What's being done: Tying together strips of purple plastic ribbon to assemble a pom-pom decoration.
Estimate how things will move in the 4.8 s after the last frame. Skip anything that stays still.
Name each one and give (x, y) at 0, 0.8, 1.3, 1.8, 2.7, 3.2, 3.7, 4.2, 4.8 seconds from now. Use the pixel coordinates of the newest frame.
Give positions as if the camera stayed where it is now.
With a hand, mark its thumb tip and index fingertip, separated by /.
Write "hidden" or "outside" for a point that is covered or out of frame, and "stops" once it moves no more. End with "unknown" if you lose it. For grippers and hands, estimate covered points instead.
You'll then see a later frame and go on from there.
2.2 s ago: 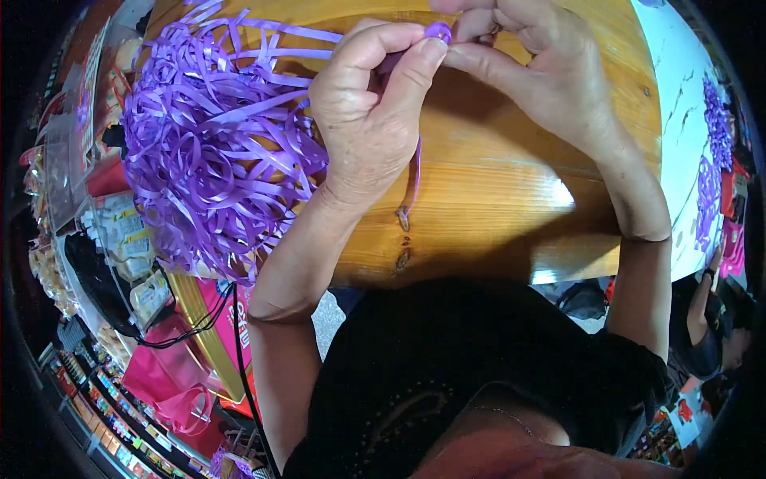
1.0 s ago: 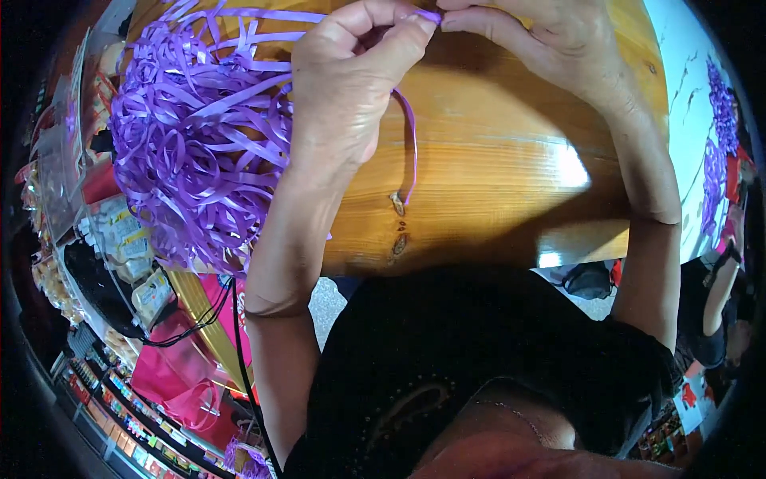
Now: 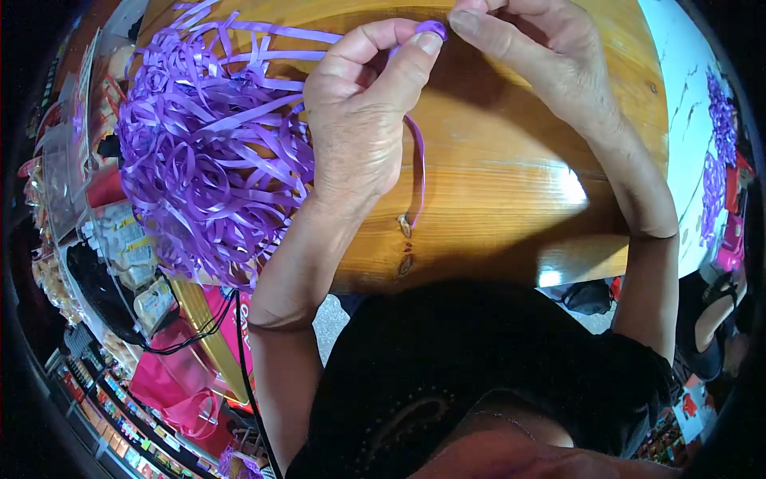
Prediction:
purple ribbon strip: (432, 30) (443, 33) (440, 25) (456, 31) (453, 28) (438, 33) (430, 33) (433, 5) (437, 24)
left hand: (437, 42)/(432, 31) (431, 50)/(433, 33) (421, 46)/(423, 25) (440, 46)/(439, 29) (431, 38)/(432, 32) (419, 34)/(417, 31) (404, 28)/(394, 21) (436, 34)/(429, 17) (448, 43)/(439, 32)
right hand: (485, 33)/(481, 34) (471, 30)/(465, 36) (481, 51)/(479, 17) (497, 45)/(486, 17) (490, 28)/(488, 12) (457, 44)/outside (494, 48)/(478, 30) (451, 16)/outside (452, 38)/(448, 16)

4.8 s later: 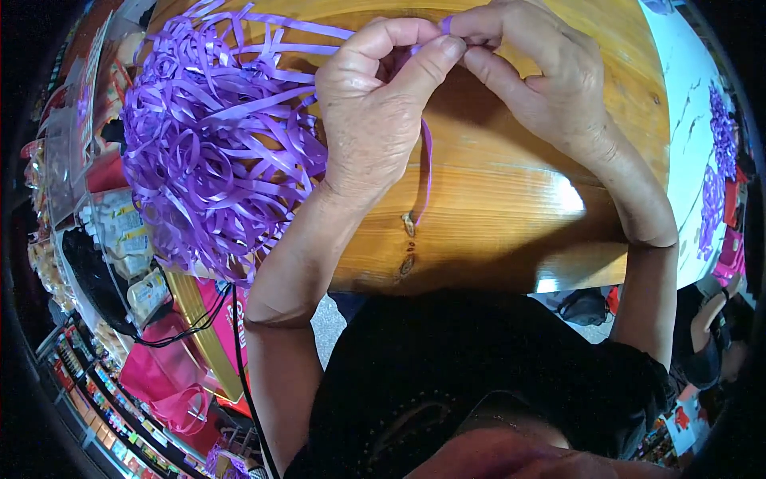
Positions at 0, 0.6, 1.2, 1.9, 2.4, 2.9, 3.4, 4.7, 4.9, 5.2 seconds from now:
purple ribbon strip: (446, 28) (442, 37) (462, 54) (460, 46) (448, 38) (446, 44) (465, 39) (444, 30) (454, 37) (456, 47)
left hand: (455, 46)/(447, 36) (441, 51)/(440, 41) (457, 61)/(453, 51) (452, 53)/(453, 37) (437, 46)/(438, 28) (447, 56)/(445, 43) (457, 61)/(454, 39) (423, 39)/(421, 34) (429, 43)/(431, 37) (436, 51)/(437, 48)
right hand: (460, 42)/(457, 20) (478, 55)/(454, 22) (491, 55)/(487, 13) (471, 27)/(465, 34) (486, 53)/(482, 23) (473, 47)/(466, 31) (489, 25)/(487, 22) (498, 51)/(488, 3) (496, 63)/outside (498, 51)/(483, 25)

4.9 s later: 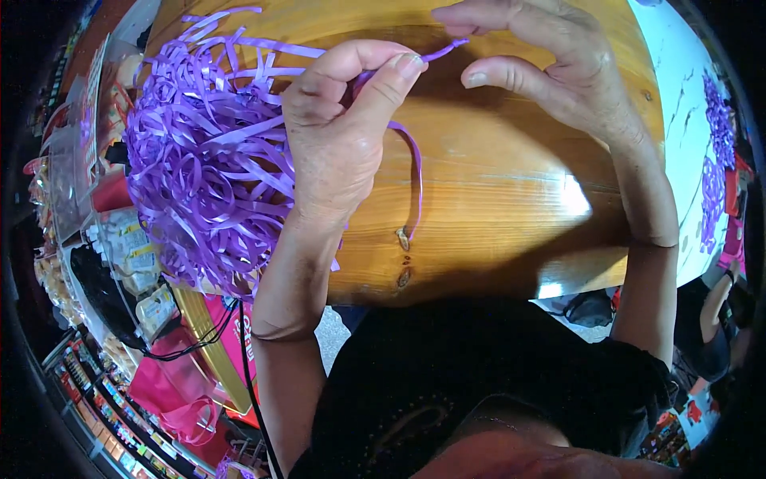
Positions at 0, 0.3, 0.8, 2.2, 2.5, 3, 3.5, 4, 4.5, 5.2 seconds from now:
purple ribbon strip: (436, 54) (439, 64) (469, 14) (428, 6) outside (301, 5) (291, 57) (374, 47) (405, 104) (386, 114)
left hand: (411, 62)/(413, 56) (420, 69)/(421, 66) (391, 71)/(386, 59) (386, 57)/(383, 57) (234, 88)/(246, 82) (147, 178)/(150, 164) (134, 228)/(146, 221) (115, 199)/(126, 185) (314, 123)/(329, 107) (344, 123)/(379, 123)
right hand: (475, 79)/(452, 9) (480, 64)/(464, 39) unknown

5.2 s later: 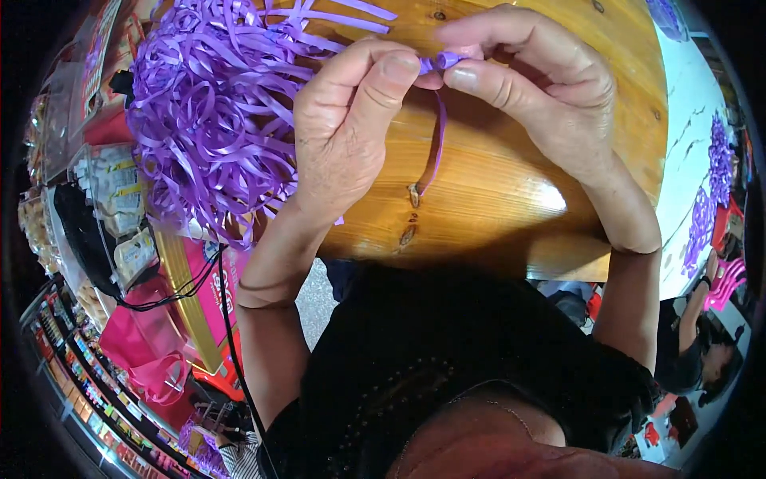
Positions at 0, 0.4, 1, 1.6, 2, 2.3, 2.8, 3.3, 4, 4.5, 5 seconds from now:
purple ribbon strip: (440, 61) (427, 66) (430, 82) (433, 76) (426, 87) (434, 91) (435, 101) (441, 93) (454, 123) (443, 97) (430, 83)
left hand: (399, 60)/(428, 69) (400, 63)/(424, 70) (433, 98)/(423, 75) (414, 91)/(425, 99) (409, 94)/(425, 112) (417, 95)/(430, 117) (428, 109)/(426, 106) (426, 105)/(430, 104) (440, 137)/(448, 123) (426, 105)/(445, 107) (415, 90)/(422, 102)
right hand: (463, 82)/(446, 40) (443, 71)/(431, 42) (460, 91)/(439, 60) (471, 109)/(465, 93) (456, 101)/(432, 67) (457, 105)/(436, 80) (462, 107)/(451, 86) (460, 102)/(445, 71) (460, 148)/(446, 107) (446, 128)/(431, 69) (447, 104)/(418, 56)

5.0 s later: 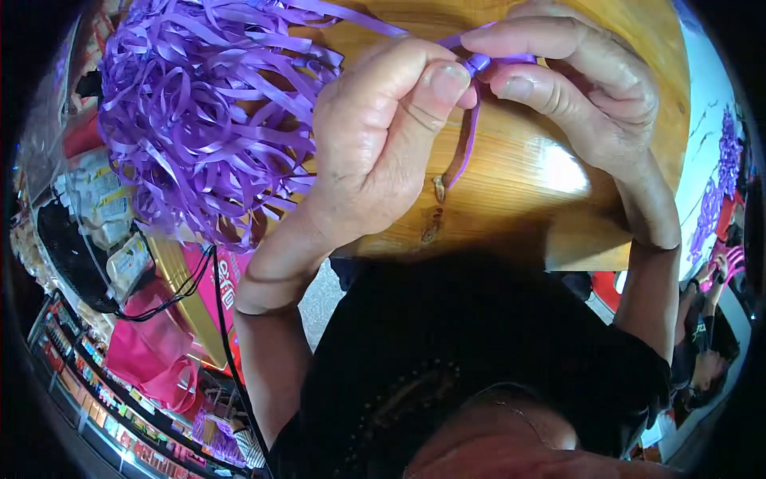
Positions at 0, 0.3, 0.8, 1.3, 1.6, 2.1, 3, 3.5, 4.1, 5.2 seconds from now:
purple ribbon strip: (476, 63) (487, 67) (492, 106) (489, 106) (486, 106) (497, 85) (730, 326) (742, 242) (698, 143) (698, 143)
purple ribbon strip: (475, 117) (475, 117) (475, 117) (475, 117) (475, 117) (475, 117) (475, 117) (475, 117) (475, 117) (435, 53)
left hand: (458, 72)/(460, 85) (472, 84)/(467, 63) (495, 119)/(480, 101) (489, 115)/(468, 97) (500, 129)/(468, 114) (476, 77)/(456, 62) (425, 50)/outside (423, 70)/(423, 52) (432, 71)/(442, 59) (232, 124)/(182, 107)
right hand: (498, 93)/(462, 27) (513, 98)/(510, 60) (506, 123)/(499, 94) (500, 113)/(502, 98) (499, 114)/(500, 118) (651, 161)/(573, 118) unknown

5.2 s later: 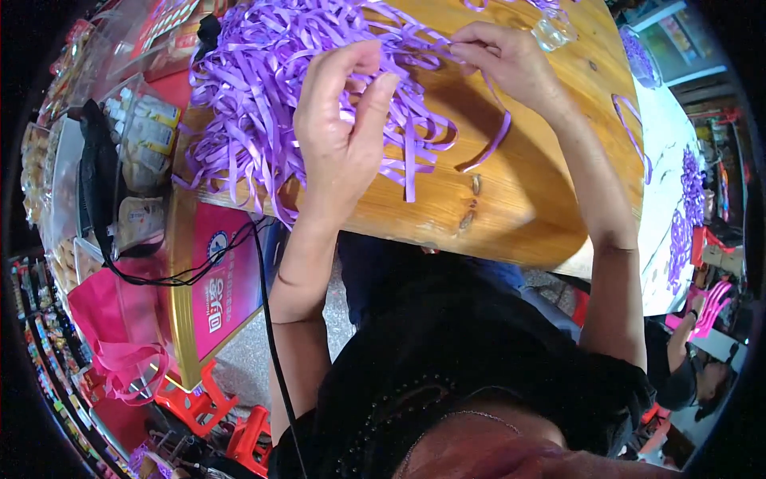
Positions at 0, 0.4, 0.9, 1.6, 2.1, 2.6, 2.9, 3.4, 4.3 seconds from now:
purple ribbon strip: (491, 86) (503, 61) (491, 111) (532, 98) (540, 113) (548, 109) (548, 99) (555, 111) (540, 124)
left hand: (392, 79)/(375, 52) (475, 66)/(475, 53) (421, 53)/(422, 21) (518, 99)/(515, 100) (528, 109)/(526, 108) (523, 98)/(522, 88) (533, 107)/(532, 98) (543, 119)/(536, 109) (529, 121)/(528, 117)
right hand: (456, 55)/(454, 52) (520, 78)/(503, 53) (538, 109)/(526, 92) (567, 111)/(575, 82) (554, 127)/(554, 111) (564, 129)/(548, 118) (550, 116)/(542, 96) (563, 128)/(574, 127) (553, 133)/(551, 115)

